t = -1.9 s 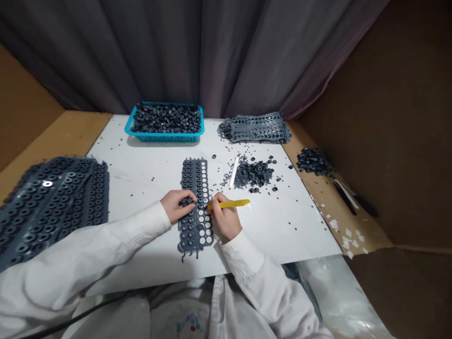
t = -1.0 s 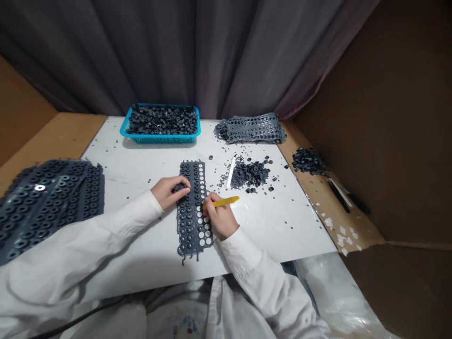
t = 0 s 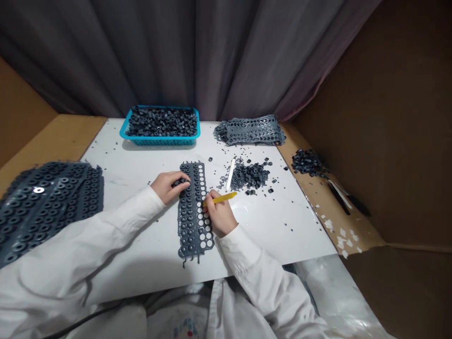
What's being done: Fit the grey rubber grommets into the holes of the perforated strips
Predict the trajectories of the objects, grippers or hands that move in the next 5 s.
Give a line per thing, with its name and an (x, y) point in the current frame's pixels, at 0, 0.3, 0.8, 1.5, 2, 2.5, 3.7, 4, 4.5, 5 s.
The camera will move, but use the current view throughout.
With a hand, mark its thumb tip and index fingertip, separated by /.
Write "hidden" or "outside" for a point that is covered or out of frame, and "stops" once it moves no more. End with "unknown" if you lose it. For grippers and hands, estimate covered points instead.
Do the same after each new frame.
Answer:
yellow craft knife: (220, 199) (222, 193) (222, 194) (233, 183) (232, 187) (234, 188) (231, 186) (221, 188) (217, 189) (224, 185)
left hand: (190, 186)/(189, 185) (198, 197)/(200, 196) (200, 199)/(199, 201) (191, 176)/(190, 179) (171, 111)/(173, 113) (175, 113)/(175, 112) (184, 105)/(182, 97) (197, 194)/(199, 191) (200, 194)/(198, 194) (192, 179)/(191, 177)
right hand: (208, 195)/(207, 204) (210, 189)/(209, 198) (210, 190)/(208, 199) (217, 176)/(215, 185) (218, 177)/(215, 186) (220, 178)/(216, 188) (219, 176)/(216, 186) (210, 183)/(209, 193) (207, 184)/(207, 192) (211, 179)/(209, 188)

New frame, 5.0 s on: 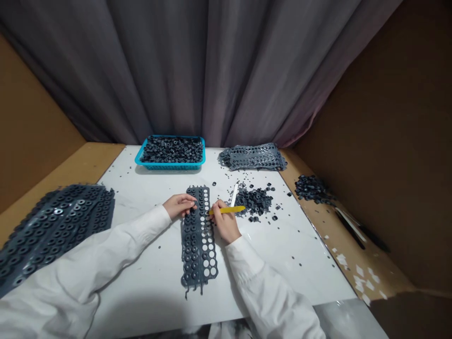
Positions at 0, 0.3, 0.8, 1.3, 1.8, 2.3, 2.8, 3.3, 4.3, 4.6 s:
yellow craft knife: (227, 210) (222, 208) (222, 209) (220, 209) (224, 205) (222, 205) (228, 195) (239, 186) (269, 191) (277, 190)
handful of grey rubber grommets: hidden (197, 202) (195, 202) hidden hidden hidden (199, 188) (200, 184) hidden hidden
left hand: (197, 203)/(195, 201) (197, 202)/(200, 199) (192, 202)/(199, 199) (204, 212)/(202, 217) (195, 200)/(201, 197) (205, 210)/(203, 211) (205, 181)/(206, 181) (202, 173)/(205, 184) (187, 154)/(190, 153) (196, 155)/(200, 153)
right hand: (215, 204)/(212, 213) (211, 203)/(210, 212) (212, 204)/(211, 212) (211, 205)/(210, 212) (214, 200)/(212, 209) (212, 201)/(211, 207) (216, 191)/(216, 200) (224, 172)/(220, 166) (257, 188)/(265, 183) (262, 186)/(273, 185)

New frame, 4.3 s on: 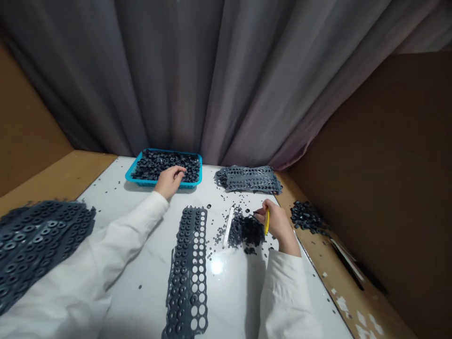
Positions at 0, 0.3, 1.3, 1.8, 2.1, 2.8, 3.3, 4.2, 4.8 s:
yellow craft knife: (267, 221) (275, 220) (220, 222) (213, 225) (224, 221) (216, 220) (223, 213) (223, 213) (216, 214)
handful of grey rubber grommets: hidden hidden hidden hidden hidden hidden (191, 198) (196, 214) (196, 210)
left hand: (184, 174)/(187, 172) (193, 174)/(197, 172) (196, 231)/(201, 227) (200, 226)/(198, 228) (191, 201)/(189, 199) (199, 223)/(200, 224) (193, 195)/(192, 196) (200, 219)/(204, 215) (202, 216)/(203, 220)
right hand: (255, 216)/(264, 212) (260, 214)/(271, 214) (212, 218)/(205, 226) (205, 222)/(201, 228) (215, 216)/(207, 223) (208, 216)/(204, 223) (213, 210)/(206, 218) (214, 209)/(207, 215) (207, 210)/(204, 217)

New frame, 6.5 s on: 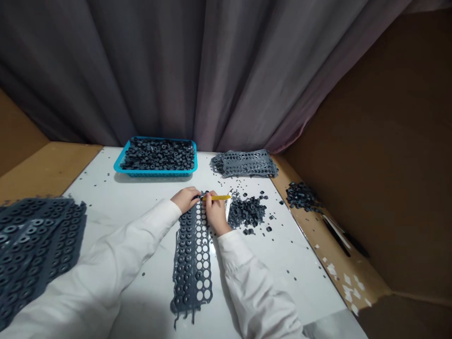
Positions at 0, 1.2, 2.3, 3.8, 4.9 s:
yellow craft knife: (217, 198) (218, 206) (232, 213) (281, 204) (224, 288)
handful of grey rubber grommets: hidden (189, 196) (193, 205) hidden hidden
left hand: (199, 199)/(202, 198) (196, 182)/(198, 190) (201, 182)/(204, 197) (183, 168)/(184, 153) (186, 299)/(195, 290)
right hand: (210, 194)/(206, 200) (202, 194)/(213, 192) (211, 195)/(227, 197) (267, 190)/(257, 178) (206, 280)/(207, 300)

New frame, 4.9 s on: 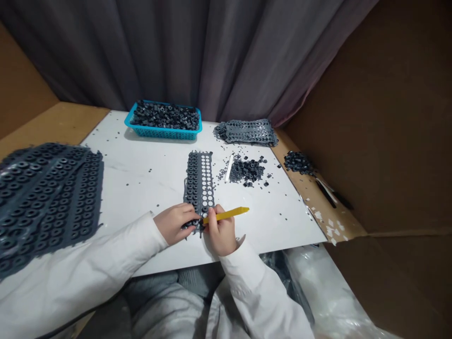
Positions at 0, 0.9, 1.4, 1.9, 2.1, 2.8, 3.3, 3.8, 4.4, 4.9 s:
yellow craft knife: (226, 215) (221, 224) (228, 223) (225, 244) (211, 243) (236, 205) (229, 214) (224, 213) stops
left hand: (194, 226)/(201, 221) (198, 220)/(195, 225) (191, 206)/(190, 207) (193, 211)/(196, 214) (194, 211)/(196, 221) (191, 220)/(193, 217) (195, 217)/(199, 214) (199, 217)/(195, 218) (194, 200)/(196, 198) (198, 211)/(197, 215)
right hand: (211, 209)/(212, 223) (209, 215)/(205, 224) (212, 215)/(208, 226) (209, 219)/(212, 222) (195, 219)/(212, 223) (225, 194)/(213, 195) (212, 205)/(210, 218) (208, 206)/(208, 220) (211, 201)/(208, 213) (209, 202)/(208, 215)

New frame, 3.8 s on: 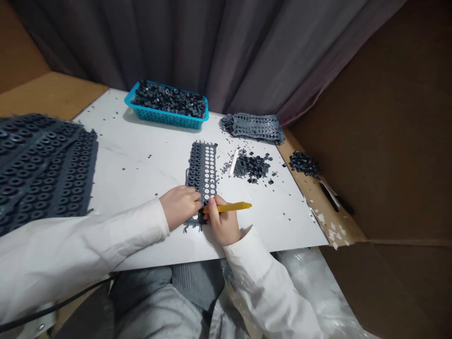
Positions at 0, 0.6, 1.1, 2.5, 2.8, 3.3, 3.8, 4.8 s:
yellow craft knife: (227, 207) (231, 204) (229, 204) (229, 195) (231, 197) (227, 202) (259, 172) (229, 192)
handful of grey rubber grommets: hidden hidden hidden (190, 190) (190, 191) (196, 198) (189, 190) hidden
left hand: (199, 209)/(195, 211) (196, 191)/(198, 190) (198, 204)/(197, 208) (194, 182)/(196, 188) (196, 182)/(197, 190) (199, 185)/(208, 190) (192, 188)/(202, 184) (197, 199)/(200, 198)
right hand: (211, 199)/(210, 213) (214, 194)/(210, 207) (212, 195)/(210, 209) (213, 187)/(210, 201) (217, 188)/(210, 197) (215, 184)/(227, 189) (255, 156)/(256, 160) (205, 186)/(209, 201)

